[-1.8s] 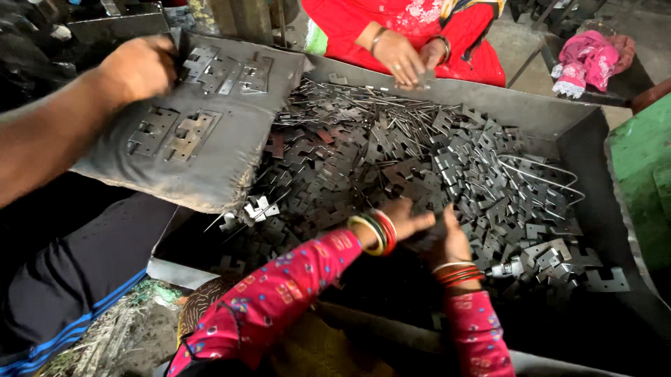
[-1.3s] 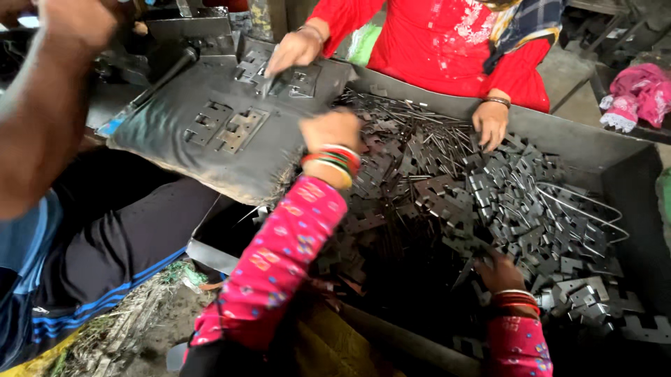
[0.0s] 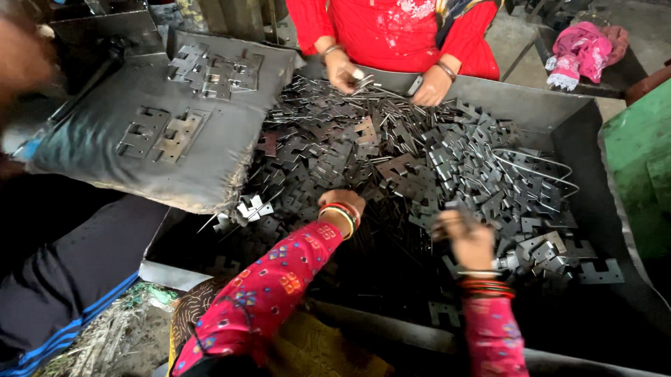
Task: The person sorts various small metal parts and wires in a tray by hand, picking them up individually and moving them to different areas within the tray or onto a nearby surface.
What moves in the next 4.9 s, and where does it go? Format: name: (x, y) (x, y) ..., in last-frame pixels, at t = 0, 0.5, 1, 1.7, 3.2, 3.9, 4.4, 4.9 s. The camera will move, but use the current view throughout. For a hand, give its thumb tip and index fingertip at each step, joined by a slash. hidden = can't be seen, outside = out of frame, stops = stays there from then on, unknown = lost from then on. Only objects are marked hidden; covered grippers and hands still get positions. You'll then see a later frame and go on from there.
notched steel hinge leaf: (455, 220) (442, 226) (421, 212) (212, 100) hidden hidden hidden hidden
notched steel hinge leaf: hidden (395, 172) (418, 197) (209, 95) hidden hidden hidden hidden
notched steel hinge leaf: hidden hidden hidden (418, 189) (468, 214) (420, 205) (218, 99) (221, 128)
notched steel hinge leaf: hidden hidden hidden hidden hidden hidden (411, 190) (459, 192)
left hand: (348, 210)/(345, 206) (395, 169)/(396, 170) (407, 220)/(405, 211) (185, 107)/(185, 109) (352, 213)/(345, 204) (384, 186)/(382, 181) (227, 107)/(218, 106) (346, 194)/(345, 191)
right hand: (442, 218)/(439, 222) (455, 217)/(445, 213) (436, 210)/(417, 211) (413, 200)/(431, 200) (476, 198)/(475, 197) (410, 199)/(409, 196) (404, 208)/(410, 189) (485, 186)/(465, 187)

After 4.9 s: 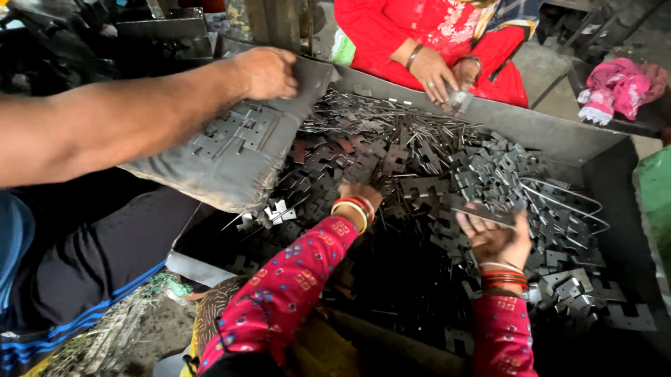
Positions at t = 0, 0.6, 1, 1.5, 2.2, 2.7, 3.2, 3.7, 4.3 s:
notched steel hinge leaf: (486, 215) (419, 219) (430, 220) (440, 231) (389, 146) (398, 152) (301, 144) (199, 135) hidden
notched steel hinge leaf: hidden hidden hidden hidden hidden hidden hidden (393, 243) (464, 238)
left hand: (370, 205)/(369, 202) (367, 214)/(365, 206) (367, 202)/(365, 198) (441, 245)/(427, 231) (380, 151)/(387, 140) (378, 161)/(382, 150) (225, 107)/(231, 109) (308, 105)/(307, 100) (365, 219)/(363, 217)
right hand: (514, 211)/(492, 210) (405, 223)/(420, 220) (420, 225)/(426, 221) (452, 219)/(431, 215) (437, 237)/(445, 222) (409, 232)/(418, 224) (383, 254)/(395, 246) (387, 253)/(396, 244) (456, 228)/(451, 226)

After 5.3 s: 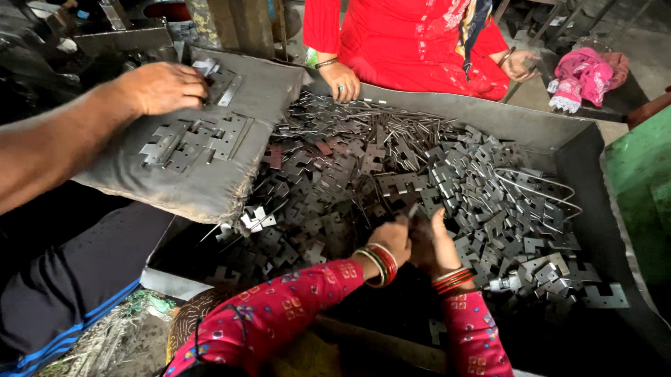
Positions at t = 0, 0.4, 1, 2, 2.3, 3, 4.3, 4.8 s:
notched steel hinge leaf: (417, 222) (368, 154) (146, 113) (144, 140) (144, 140) hidden hidden hidden
notched steel hinge leaf: hidden hidden hidden (444, 243) (401, 222) (426, 238) hidden hidden
notched steel hinge leaf: hidden hidden hidden hidden (374, 191) (388, 193) hidden hidden
notched steel hinge leaf: hidden hidden hidden hidden hidden hidden (459, 226) (474, 216)
left hand: (412, 242)/(404, 227) (353, 167)/(354, 153) (152, 115)/(144, 112) (338, 225)/(331, 213) (379, 184)/(369, 178) (394, 190)/(392, 184) (277, 128)/(273, 123) (326, 149)/(319, 136)
right hand: (441, 210)/(403, 214) (429, 222)/(439, 216) (418, 235)/(414, 220) (453, 219)/(448, 224) (379, 237)/(389, 232) (438, 219)/(422, 211) (460, 215)/(458, 215) (480, 218)/(489, 206)

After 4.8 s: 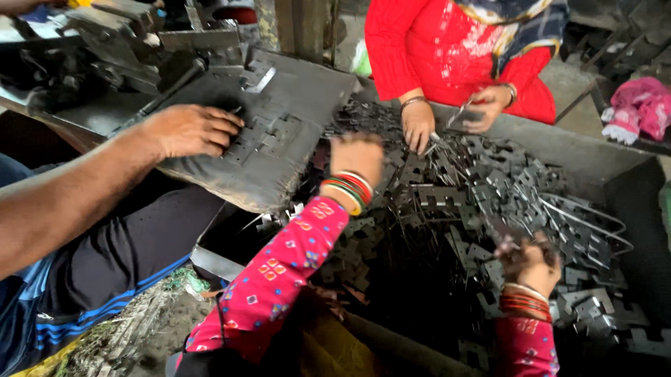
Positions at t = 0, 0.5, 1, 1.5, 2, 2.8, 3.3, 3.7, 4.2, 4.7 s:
notched steel hinge leaf: (519, 241) (507, 252) (431, 249) (462, 261) hidden hidden hidden hidden hidden hidden
notched steel hinge leaf: hidden hidden hidden (446, 226) (440, 214) (333, 108) (260, 102) (279, 140) stops
notched steel hinge leaf: hidden hidden hidden hidden hidden hidden (486, 246) (522, 213) (515, 230) (488, 235)
left hand: (375, 156)/(369, 143) (373, 230)/(370, 227) (380, 209)/(377, 209) (460, 229)/(449, 216) (434, 222)/(429, 213) (318, 113)/(321, 111) (255, 106)/(252, 89) (391, 228)/(389, 216) (383, 232)/(379, 223) (394, 225)/(396, 219)
right hand: (526, 244)/(537, 233) (508, 235)/(494, 237) (426, 258)/(434, 252) (481, 239)/(462, 237) (468, 255)/(482, 249) (461, 256)/(478, 255) (477, 245)/(490, 249) (530, 240)/(532, 236) (503, 235)/(511, 222) (472, 248)/(485, 232)

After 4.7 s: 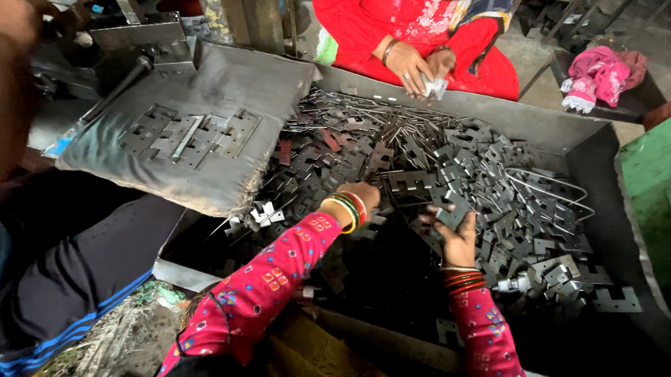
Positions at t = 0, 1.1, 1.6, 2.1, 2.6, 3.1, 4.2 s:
notched steel hinge leaf: (453, 212) (425, 232) (413, 200) (344, 123) (229, 114) (227, 128) hidden
notched steel hinge leaf: hidden hidden hidden (456, 220) (435, 232) (453, 221) (483, 223)
left hand: (362, 211)/(363, 205) (425, 212)/(403, 206) (401, 207)/(402, 196) (332, 133)/(331, 127) (225, 117)/(222, 116) (379, 219)/(380, 218) (405, 219)/(404, 206)
right hand: (439, 226)/(449, 209) (442, 212)/(424, 211) (421, 245)/(429, 223) (468, 209)/(462, 202) (421, 244)/(438, 234) (437, 226)/(438, 220) (468, 217)/(470, 215)

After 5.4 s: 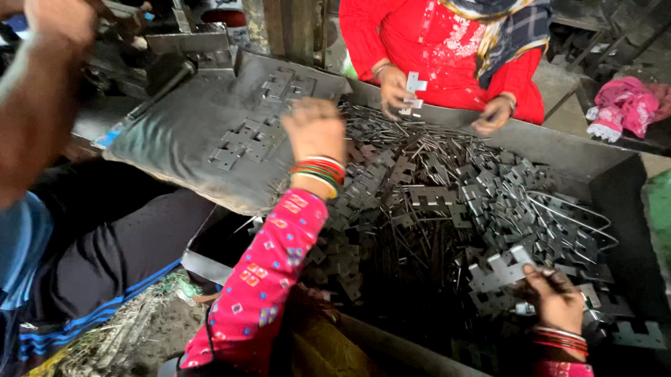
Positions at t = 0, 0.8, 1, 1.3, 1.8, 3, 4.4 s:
notched steel hinge leaf: (501, 269) (511, 263) (471, 256) (517, 255) (479, 276) hidden hidden
notched steel hinge leaf: hidden hidden (403, 225) (433, 218) (448, 230) hidden hidden
left hand: (329, 123)/(319, 108) (374, 241)/(374, 229) (403, 228)/(394, 220) (437, 207)/(442, 219) (449, 216)/(445, 221) (366, 137)/(362, 133) (441, 212)/(438, 209)
right hand: (529, 271)/(532, 273) (500, 258)/(501, 255) (460, 261)/(471, 259) (500, 252)/(500, 247) (493, 261)/(470, 247) (473, 293)/(484, 291) (435, 328)/(440, 314)

